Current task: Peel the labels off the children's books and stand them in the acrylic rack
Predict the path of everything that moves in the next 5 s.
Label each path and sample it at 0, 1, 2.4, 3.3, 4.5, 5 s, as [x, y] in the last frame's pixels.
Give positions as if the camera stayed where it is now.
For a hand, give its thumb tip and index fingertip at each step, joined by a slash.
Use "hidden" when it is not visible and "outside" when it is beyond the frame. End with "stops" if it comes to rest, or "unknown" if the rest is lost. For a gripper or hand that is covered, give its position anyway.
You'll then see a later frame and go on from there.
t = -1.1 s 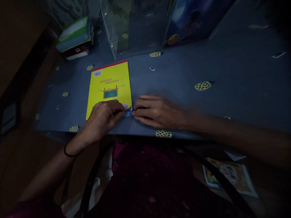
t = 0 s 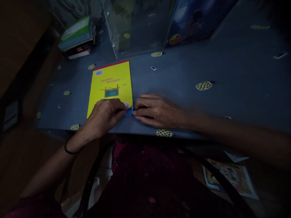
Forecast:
yellow children's workbook: [110, 90] [111, 91] [110, 88] [106, 93] [107, 79] [111, 74]
left hand: [124, 110]/[127, 114] [123, 110]/[127, 115] [125, 121]/[130, 117] [97, 121]/[107, 130] [131, 88]/[131, 91] [132, 83]/[133, 85]
right hand: [135, 116]/[135, 117] [135, 118]/[135, 118] [135, 121]/[134, 117] [144, 95]/[138, 97] [149, 82]/[135, 78] [149, 89]/[136, 84]

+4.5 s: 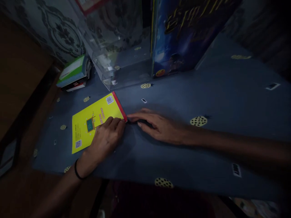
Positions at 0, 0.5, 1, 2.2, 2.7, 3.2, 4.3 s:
yellow children's workbook: [96, 121] [101, 116] [100, 117] [99, 118] stops
right hand: [139, 122]/[124, 119] [140, 125]/[127, 121] [139, 125]/[126, 121] [137, 125]/[130, 126] stops

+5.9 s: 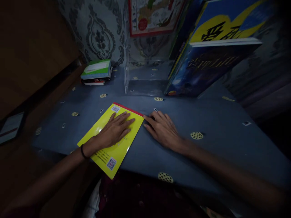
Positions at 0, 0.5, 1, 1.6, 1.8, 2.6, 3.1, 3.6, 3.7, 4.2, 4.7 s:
yellow children's workbook: [115, 135] [114, 131] [119, 129] [124, 128] [125, 128] [124, 130] [124, 131] [121, 122] [122, 119] [139, 62] hidden
left hand: [129, 127]/[134, 119] [121, 177]/[130, 155] [133, 165]/[136, 151] [140, 172]/[152, 160] [132, 151]/[140, 141] [108, 113]/[107, 105] [108, 117]/[113, 109] [105, 103]/[112, 95] [106, 100]/[112, 92] [115, 47]/[121, 49] outside
right hand: [144, 123]/[142, 118] [142, 123]/[142, 117] [140, 113]/[141, 111] [138, 109]/[140, 102] [138, 114]/[142, 104] [139, 169]/[139, 130] [142, 125]/[148, 110] [139, 120]/[145, 120] [144, 117]/[146, 116] [163, 61]/[157, 60] outside

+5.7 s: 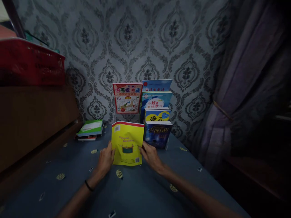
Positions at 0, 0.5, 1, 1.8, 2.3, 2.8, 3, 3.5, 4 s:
yellow children's workbook: [127, 144] [126, 145] [125, 154] [124, 154] [125, 157] [125, 103] [125, 88] [128, 85] [127, 87]
left hand: [114, 149]/[115, 144] [116, 152]/[117, 150] [109, 150]/[110, 145] [111, 148]/[106, 134] [112, 153]/[112, 151] [112, 107]/[112, 106] [111, 94]/[113, 92] [114, 89]/[116, 87] [116, 91]/[117, 89]
right hand: [139, 148]/[137, 149] [135, 147]/[133, 146] [143, 150]/[137, 148] [140, 146]/[145, 138] [138, 151]/[136, 149] [139, 101]/[136, 100] [141, 88]/[138, 86] [143, 84]/[140, 84] [142, 86]/[138, 85]

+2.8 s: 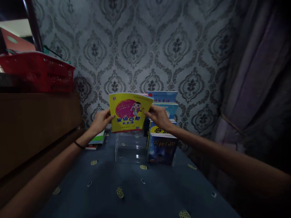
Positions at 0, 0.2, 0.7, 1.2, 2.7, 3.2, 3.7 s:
yellow children's workbook: [129, 113] [130, 98] [132, 94] [132, 97] [132, 105] stops
left hand: [116, 116]/[116, 115] [115, 103]/[117, 102] [119, 98]/[121, 96] [120, 100]/[121, 98] [121, 107]/[121, 106] [120, 107]/[120, 105] [122, 107]/[122, 105]
right hand: [143, 112]/[140, 110] [145, 99]/[142, 97] [148, 95]/[145, 94] [146, 97]/[143, 95] [148, 91]/[147, 89] [150, 92]/[143, 88] [143, 89]/[141, 89]

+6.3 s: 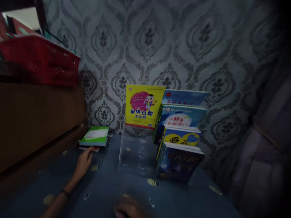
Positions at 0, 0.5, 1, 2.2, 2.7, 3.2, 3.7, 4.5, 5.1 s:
green and white book: [96, 135] [96, 135] [96, 135] [97, 135] [95, 137] [93, 151] [92, 181] [98, 200] [110, 213]
left hand: [93, 152]/[95, 152] [110, 136]/[112, 137] [106, 148]/[108, 148] [98, 146]/[99, 136] [93, 146]/[96, 145] [100, 159]/[103, 155] [108, 187]/[109, 190] [95, 169]/[94, 165] [102, 148]/[101, 141]

